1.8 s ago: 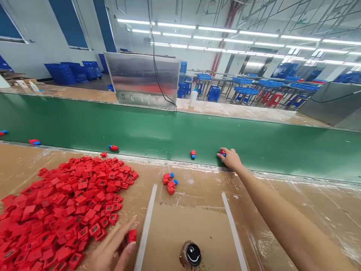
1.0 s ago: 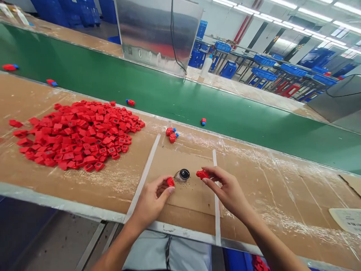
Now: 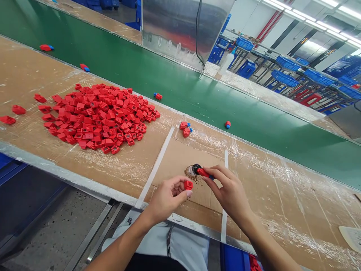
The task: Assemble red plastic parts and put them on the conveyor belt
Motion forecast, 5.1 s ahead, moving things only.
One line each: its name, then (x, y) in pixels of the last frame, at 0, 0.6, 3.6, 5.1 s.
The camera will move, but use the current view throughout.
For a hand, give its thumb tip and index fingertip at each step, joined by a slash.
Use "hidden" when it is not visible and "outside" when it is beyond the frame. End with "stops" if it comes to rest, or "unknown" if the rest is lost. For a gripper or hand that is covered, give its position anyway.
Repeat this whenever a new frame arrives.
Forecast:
red plastic part with blue tip: (204, 173) (201, 184) hidden hidden
red hollow plastic cap: hidden hidden (150, 154) (175, 175)
red plastic part with blue tip: (228, 125) (228, 125) (258, 136) (209, 171)
left hand: (193, 192)/(192, 186) (191, 193)/(195, 188) (151, 151)/(152, 150) (182, 184)/(179, 180)
right hand: (205, 176)/(202, 171) (204, 188)/(202, 180) (257, 139)/(256, 135) (211, 174)/(203, 166)

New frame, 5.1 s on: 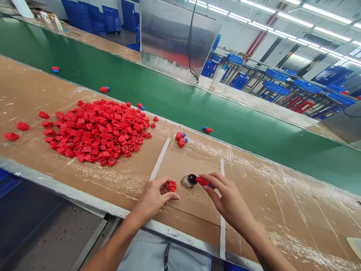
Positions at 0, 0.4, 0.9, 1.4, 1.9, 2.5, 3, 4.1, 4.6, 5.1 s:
red hollow plastic cap: (172, 186) (174, 186) (179, 190) (180, 192) (183, 197) (184, 201) (182, 204) hidden hidden hidden
red plastic part with blue tip: (204, 181) (200, 182) (199, 182) (197, 182) (203, 181) (193, 200) (188, 205) hidden hidden hidden
red hollow plastic cap: (156, 119) (156, 119) (156, 119) (156, 119) (156, 119) (156, 119) (156, 119) (156, 119) (155, 124) (153, 130)
red plastic part with blue tip: (208, 129) (208, 129) (208, 129) (208, 129) (208, 129) (208, 129) (208, 129) (208, 129) (208, 129) (280, 122)
left hand: (179, 195)/(175, 192) (179, 196)/(177, 192) (184, 197)/(185, 192) (185, 201)/(185, 196) (188, 206)/(188, 199) (189, 209)/(192, 206) (184, 211)/(185, 215) (178, 137)/(176, 135) (161, 117)/(158, 115) (159, 130)/(156, 129)
right hand: (207, 184)/(199, 177) (203, 185)/(196, 181) (203, 186)/(195, 181) (203, 186)/(194, 182) (206, 187)/(202, 177) (196, 204)/(190, 197) (193, 208)/(184, 206) unknown

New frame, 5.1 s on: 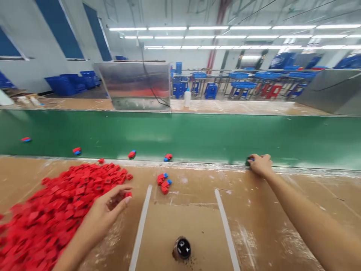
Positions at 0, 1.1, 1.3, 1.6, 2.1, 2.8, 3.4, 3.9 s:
red hollow plastic cap: (129, 194) outside outside (154, 259) (163, 269) outside outside outside
red plastic part with blue tip: (250, 160) (254, 248) (257, 251) (259, 253) (260, 255) (205, 255) (199, 255) (197, 255)
left hand: (132, 196)/(132, 191) outside/(146, 251) outside/(155, 269) (152, 267)/outside (157, 269)/outside outside outside outside
right hand: (248, 158)/(250, 156) (251, 253)/(243, 243) (256, 257)/(249, 245) (258, 260)/(253, 251) (260, 263)/(250, 244) (205, 267)/(194, 251) (199, 268)/(190, 257) (198, 268)/(189, 257)

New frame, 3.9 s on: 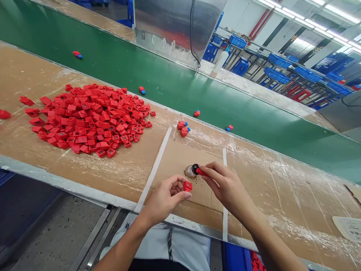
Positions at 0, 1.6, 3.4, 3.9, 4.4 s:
red hollow plastic cap: (188, 187) (188, 198) hidden hidden hidden
red plastic part with blue tip: (201, 172) (196, 198) hidden hidden hidden
red plastic part with blue tip: (142, 90) (142, 90) (142, 90) (204, 68) (247, 107)
left hand: (192, 193)/(190, 188) (188, 203)/(193, 204) unknown
right hand: (204, 175)/(197, 169) (199, 202)/(190, 197) (244, 123)/(248, 123) (175, 107)/(178, 102) (202, 134)/(202, 132)

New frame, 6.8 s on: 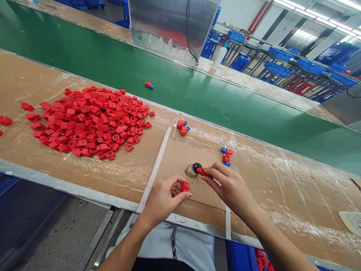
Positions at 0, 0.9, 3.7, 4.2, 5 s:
red plastic part with blue tip: (227, 159) (227, 159) (227, 159) (230, 159) (244, 182)
red plastic part with blue tip: (202, 172) (209, 166) hidden hidden hidden
red hollow plastic cap: hidden hidden hidden (137, 160) (175, 171)
left hand: (191, 193)/(187, 189) (192, 195)/(191, 189) (137, 149)/(137, 148) (142, 162)/(136, 162) (181, 174)/(181, 168)
right hand: (204, 175)/(201, 173) (211, 167)/(209, 162) unknown

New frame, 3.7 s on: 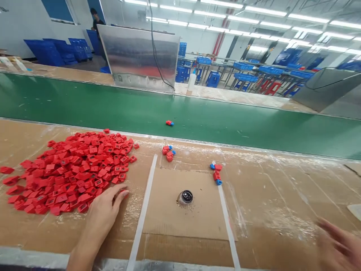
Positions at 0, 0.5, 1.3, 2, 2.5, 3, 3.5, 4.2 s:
red plastic part with blue tip: (217, 177) (223, 180) (242, 205) (194, 206) (190, 209) (190, 209) (188, 224) (185, 240)
red hollow plastic cap: hidden (127, 204) (168, 208) (177, 223) (178, 224) (179, 224) (181, 230) (181, 235)
left hand: (127, 190)/(128, 188) (132, 206)/(127, 206) (173, 212)/(175, 202) (185, 233)/(183, 228) (187, 234)/(185, 227) (187, 235)/(185, 227) (188, 245)/(188, 232) (188, 247)/(190, 240)

